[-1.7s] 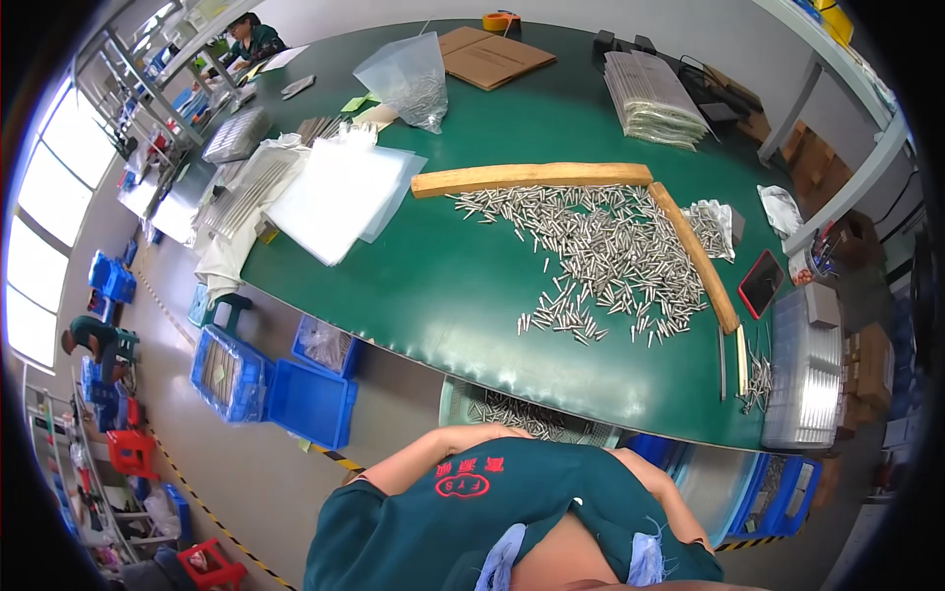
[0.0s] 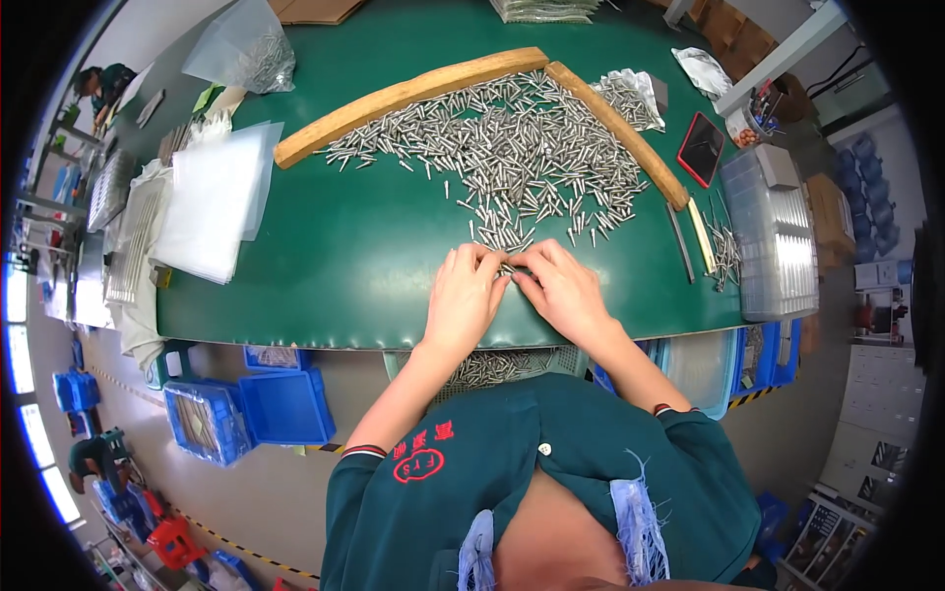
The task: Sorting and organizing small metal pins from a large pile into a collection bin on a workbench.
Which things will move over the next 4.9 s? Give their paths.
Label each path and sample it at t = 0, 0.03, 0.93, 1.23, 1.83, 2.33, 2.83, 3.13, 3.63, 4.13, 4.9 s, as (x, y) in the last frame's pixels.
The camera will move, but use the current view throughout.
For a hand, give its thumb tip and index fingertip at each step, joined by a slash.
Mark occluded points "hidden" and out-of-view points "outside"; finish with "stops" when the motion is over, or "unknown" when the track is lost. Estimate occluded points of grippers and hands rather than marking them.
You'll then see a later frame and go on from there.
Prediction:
bunch of small metal pins: (506, 270) (505, 272) (491, 297) (501, 306) (495, 301) (495, 307) (497, 340) (493, 327) (485, 298) (485, 302) (512, 297)
left hand: (502, 280)/(500, 253) (500, 284)/(498, 259) (473, 303)/(475, 291) (471, 310)/(471, 299) (475, 305)/(480, 297) (480, 319)/(481, 309) (492, 343)/(521, 349) (501, 346)/(520, 350) (495, 303)/(509, 300) (497, 307)/(512, 308) (478, 318)/(492, 310)
right hand: (517, 282)/(517, 264) (519, 284)/(518, 267) (502, 309)/(500, 289) (508, 315)/(507, 299) (499, 317)/(498, 286) (494, 317)/(493, 295) (497, 348)/(487, 333) (502, 365)/(491, 345) (504, 299)/(490, 288) (504, 304)/(494, 291) (513, 272)/(497, 281)

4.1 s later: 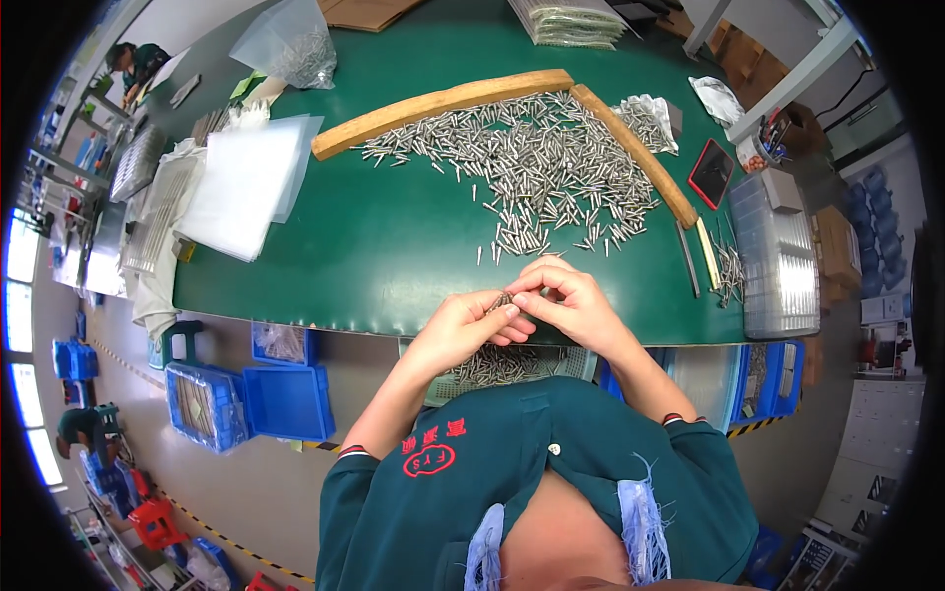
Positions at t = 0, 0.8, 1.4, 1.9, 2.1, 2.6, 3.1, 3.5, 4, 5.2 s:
bunch of small metal pins: (502, 300) (527, 298) hidden hidden hidden hidden hidden hidden hidden hidden
bunch of small metal pins: hidden hidden hidden (508, 279) (511, 286) (510, 289) (497, 297) (497, 305) (500, 313) (505, 286)
left hand: (512, 305)/(526, 309) (494, 315)/(507, 308) (479, 263)/(492, 242) (496, 286)/(491, 267) (500, 295)/(499, 276) (505, 300)/(502, 279) (488, 308)/(483, 290) (486, 313)/(487, 296) (479, 345)/(489, 337) (509, 288)/(527, 293)
right hand: (520, 301)/(511, 290) (529, 274)/(514, 283) (532, 281)/(533, 266) (532, 291)/(542, 285) (521, 301)/(533, 292) (526, 301)/(529, 288) (507, 311)/(508, 293) (504, 318)/(506, 299) (497, 321)/(500, 303) (527, 290)/(510, 266)

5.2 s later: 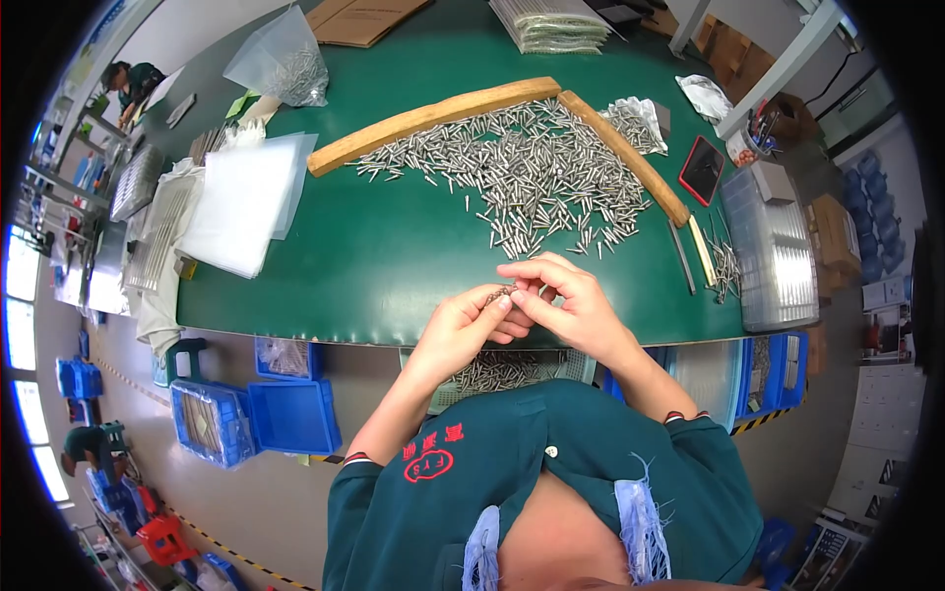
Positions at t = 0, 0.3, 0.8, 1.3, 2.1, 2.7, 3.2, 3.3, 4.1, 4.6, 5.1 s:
bunch of small metal pins: (501, 294) (501, 294) (500, 295) (489, 310) (508, 351) hidden hidden hidden hidden hidden hidden
bunch of small metal pins: hidden hidden hidden hidden hidden (528, 254) (516, 286) (521, 283) (513, 308) stops
left hand: (504, 295)/(522, 299) (506, 298)/(520, 301) (506, 300)/(521, 297) (507, 315)/(511, 309) (463, 298)/(471, 289) (519, 269)/(512, 249) (506, 295)/(502, 276) (514, 294)/(512, 277) (486, 321)/(484, 310) (488, 327)/(482, 313) (494, 325)/(491, 313)
right hand: (521, 297)/(504, 274) (521, 299)/(506, 280) (523, 297)/(508, 273) (503, 308)/(502, 294) (506, 336)/(499, 338) (533, 268)/(539, 252) (535, 293)/(535, 282) (534, 292)/(536, 282) (515, 315)/(521, 305) (513, 322)/(507, 297) (518, 326)/(503, 288)

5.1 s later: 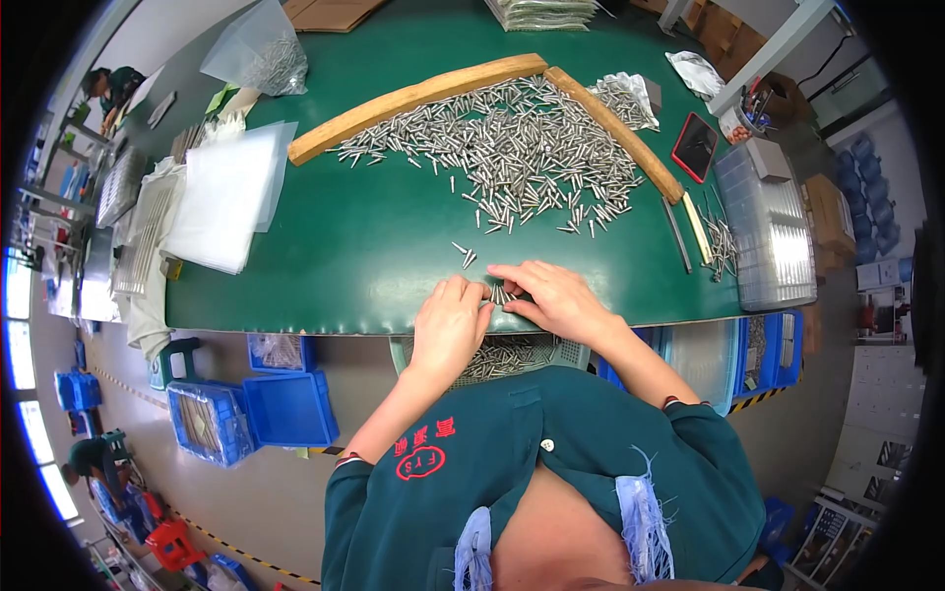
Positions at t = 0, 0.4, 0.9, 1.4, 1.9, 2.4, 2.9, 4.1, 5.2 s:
bunch of small metal pins: (499, 295) (498, 314) (495, 301) (491, 284) (488, 292) (522, 274) hidden hidden hidden
left hand: (486, 308)/(482, 296) (491, 346)/(509, 343) (508, 337)/(527, 338) (501, 289)/(515, 289) (504, 297)/(514, 299) (479, 301)/(490, 293) (434, 267)/(435, 260) (488, 275)/(481, 257) (503, 287)/(495, 272)
right hand: (510, 308)/(493, 270) (505, 316)/(503, 305) (514, 354)/(504, 333) (517, 286)/(495, 276) (508, 288)/(493, 269) (526, 256)/(514, 263) (496, 319)/(488, 311) (504, 280)/(505, 259) (521, 283)/(523, 269)

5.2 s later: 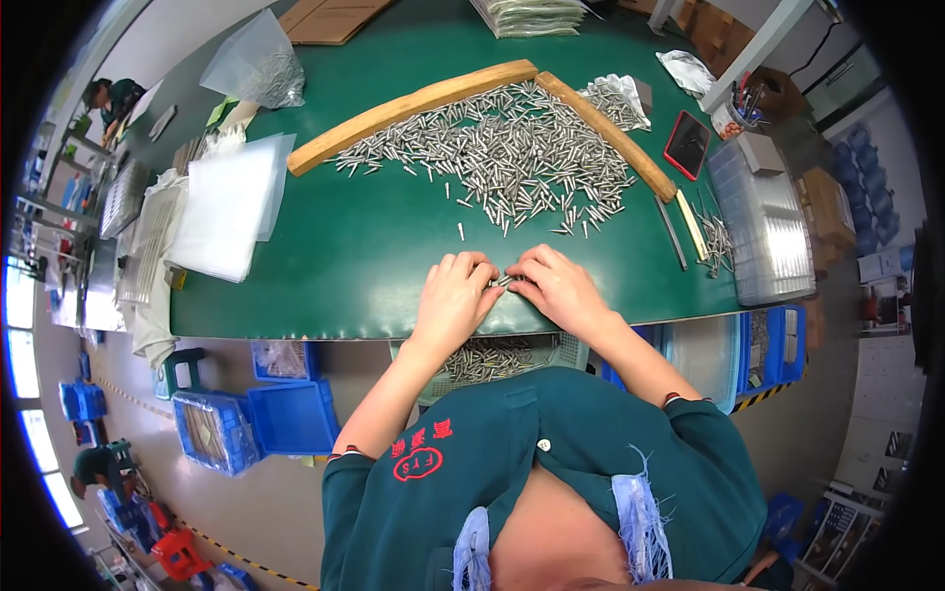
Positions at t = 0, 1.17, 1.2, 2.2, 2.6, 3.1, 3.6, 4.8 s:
bunch of small metal pins: (502, 281) (498, 279) (495, 281) (510, 286) (510, 286) (510, 287) (487, 286) (510, 338)
left hand: (499, 291)/(490, 276) (479, 301)/(482, 285) (479, 302)/(482, 286) (494, 294)/(492, 287) (494, 295)/(491, 285) (492, 293)/(488, 286) (474, 279)/(469, 268) (513, 338)/(530, 342)
right hand: (516, 287)/(517, 272) (503, 292)/(500, 266) (504, 293)/(500, 268) (505, 294)/(505, 275) (502, 295)/(503, 275) (502, 293)/(502, 281) (500, 294)/(500, 283) (520, 353)/(504, 332)

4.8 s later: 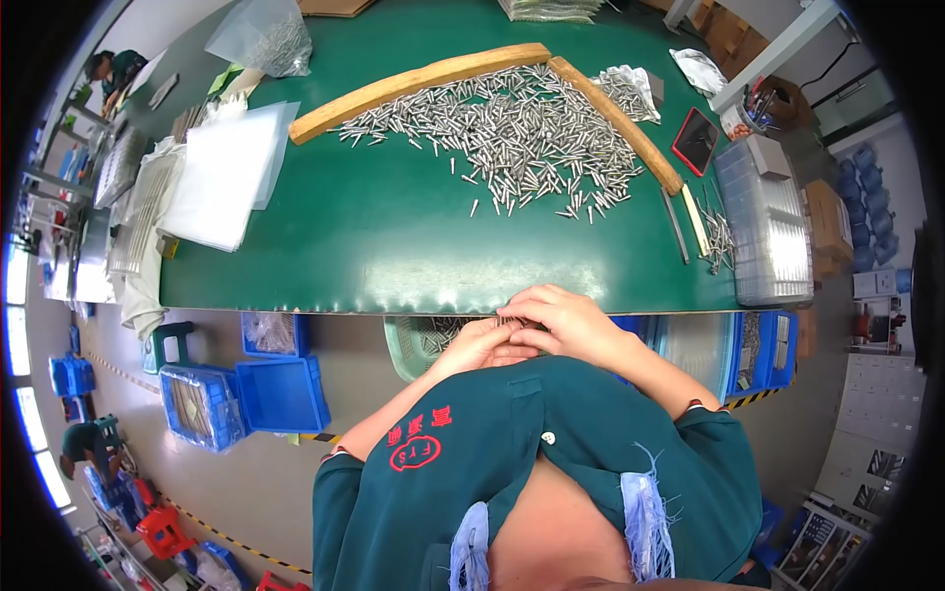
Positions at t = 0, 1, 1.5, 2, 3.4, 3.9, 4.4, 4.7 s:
bunch of small metal pins: (509, 321) (488, 277) (487, 278) (477, 278) (465, 281) (474, 284) (484, 284) (480, 291)
left hand: (512, 321)/(528, 326) (502, 282)/(512, 293) (501, 284)/(506, 293) (492, 281)/(500, 278) (480, 284)/(491, 284) (492, 287)/(502, 288) (499, 288)/(513, 291) (503, 295)/(510, 297)
right hand: (519, 336)/(504, 313) (511, 275)/(493, 235) (510, 281)/(495, 245) (513, 264)/(502, 242) (577, 149)/(570, 158) (552, 168)/(538, 168) (504, 284)/(483, 275) (496, 285)/(485, 276)

